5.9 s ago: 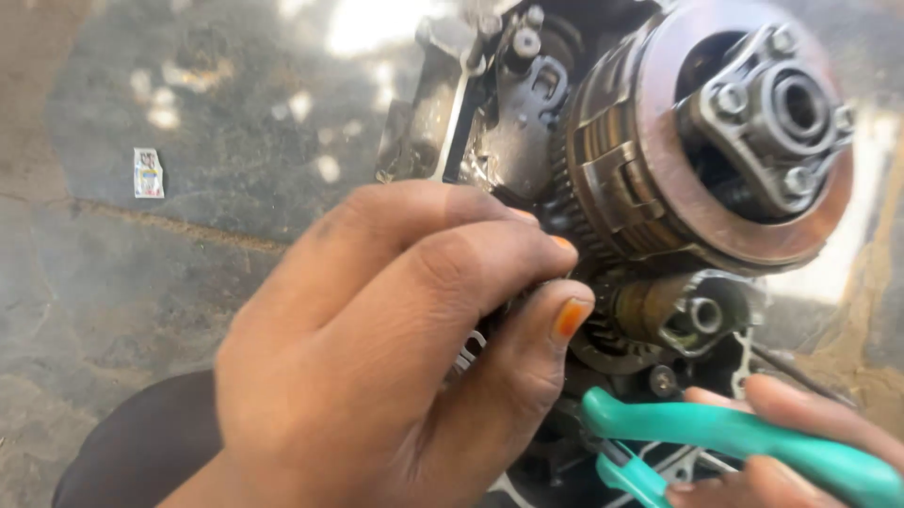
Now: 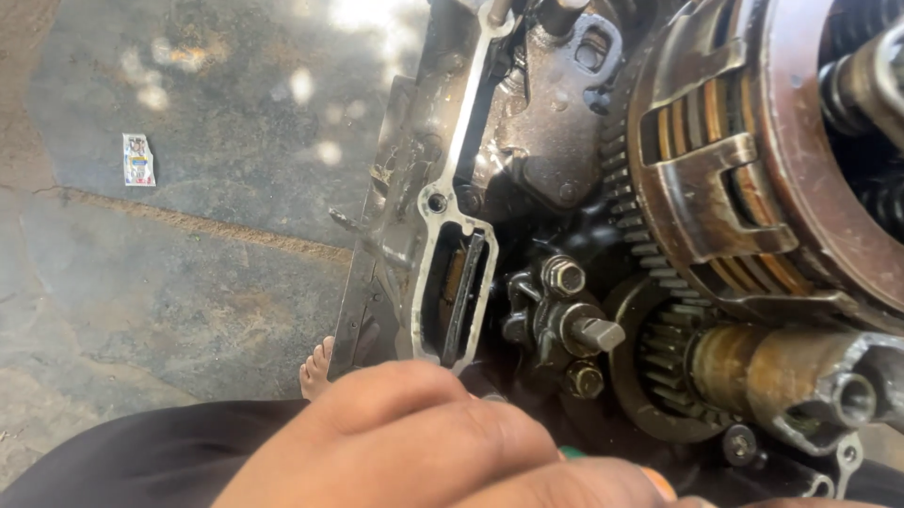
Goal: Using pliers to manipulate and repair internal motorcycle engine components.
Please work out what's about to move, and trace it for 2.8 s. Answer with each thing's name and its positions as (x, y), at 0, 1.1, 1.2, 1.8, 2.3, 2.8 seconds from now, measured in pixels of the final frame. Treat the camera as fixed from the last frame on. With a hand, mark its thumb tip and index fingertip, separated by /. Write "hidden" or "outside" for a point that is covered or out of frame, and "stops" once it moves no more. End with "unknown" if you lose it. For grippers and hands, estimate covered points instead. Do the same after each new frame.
green-handled long-nose pliers: hidden hidden (611, 501) outside outside outside
left hand: outside/(658, 484) outside outside outside outside outside

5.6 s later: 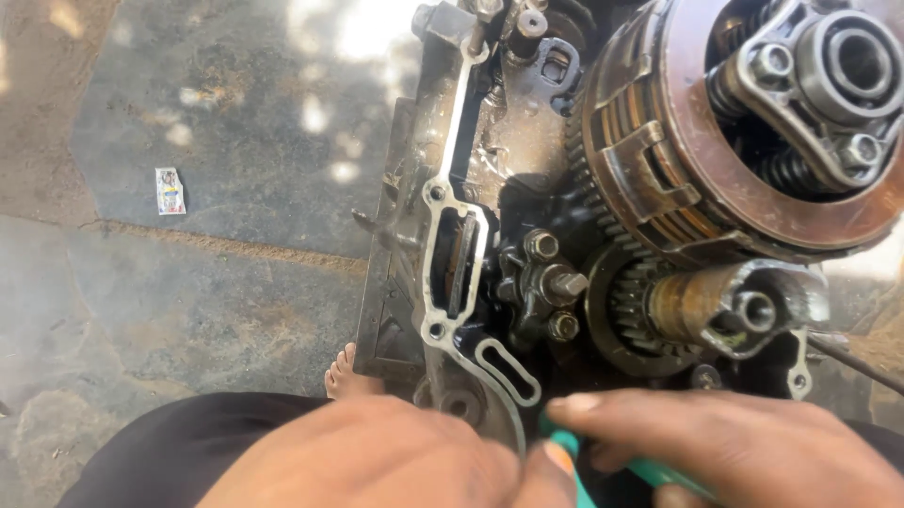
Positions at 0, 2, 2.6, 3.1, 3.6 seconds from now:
green-handled long-nose pliers: (593, 459) hidden hidden hidden (613, 442)

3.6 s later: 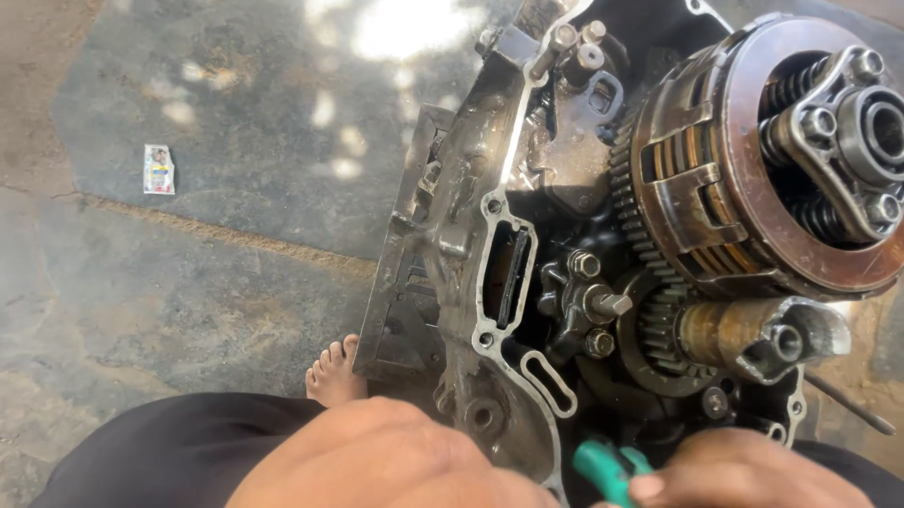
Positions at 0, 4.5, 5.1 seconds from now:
green-handled long-nose pliers: (607, 468) hidden outside
left hand: outside/(552, 474) (463, 438)/(430, 388) (500, 412)/(469, 371)

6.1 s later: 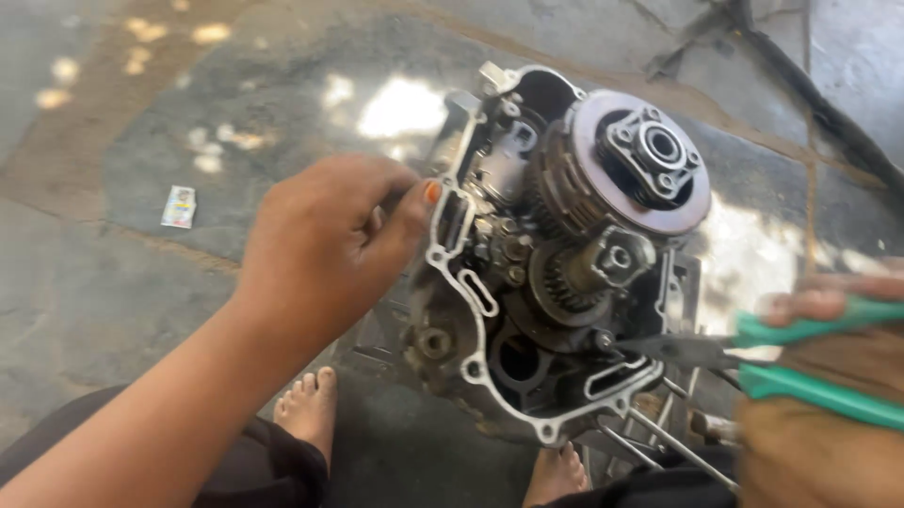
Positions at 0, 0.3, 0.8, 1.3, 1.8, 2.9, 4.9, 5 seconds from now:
green-handled long-nose pliers: (749, 354) (730, 344) (688, 322) (813, 266) (582, 9) (552, 53) (680, 410) (686, 448)
left hand: (430, 204)/(413, 208) (402, 192)/(386, 197) (434, 217)/(421, 216) (573, 153)/(559, 170) (564, 12)/outside (529, 14)/outside (424, 182)/(418, 164) (439, 251)/(433, 212)
right hand: outside outside/(860, 316) (883, 333)/(843, 264) outside outside (642, 30)/outside outside/(780, 489) outside/(798, 494)

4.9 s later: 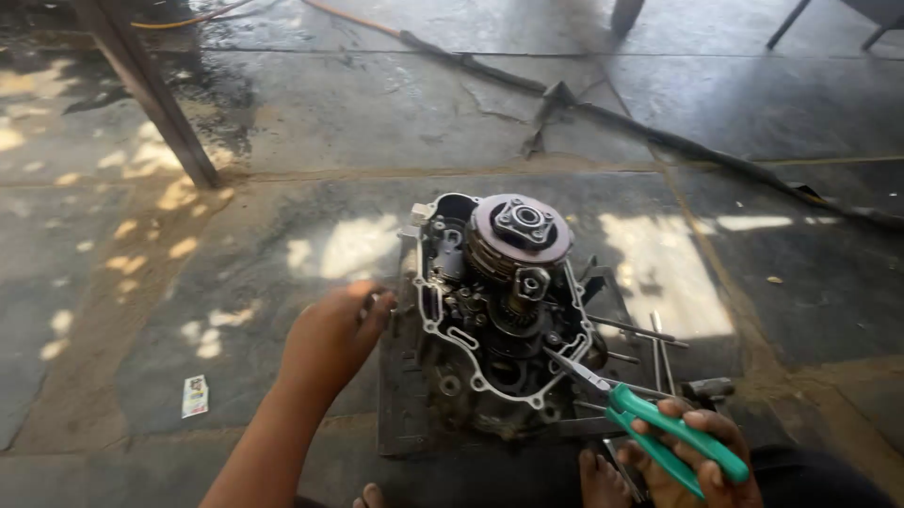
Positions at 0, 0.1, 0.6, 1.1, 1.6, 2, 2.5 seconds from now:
green-handled long-nose pliers: (621, 402) (632, 426) (594, 438) (556, 490) outside (620, 429) (600, 355)
left hand: (394, 307)/(386, 297) (418, 347)/(406, 324) (462, 413)/(441, 390) (521, 418)/(497, 398) (520, 393)/(498, 373) (505, 424)/(484, 407) (557, 436)/(537, 409)
right hand: (727, 472)/(701, 429) (741, 474)/(706, 426) (691, 489)/(634, 460) outside outside (679, 460)/(611, 444) (661, 373)/(607, 376)

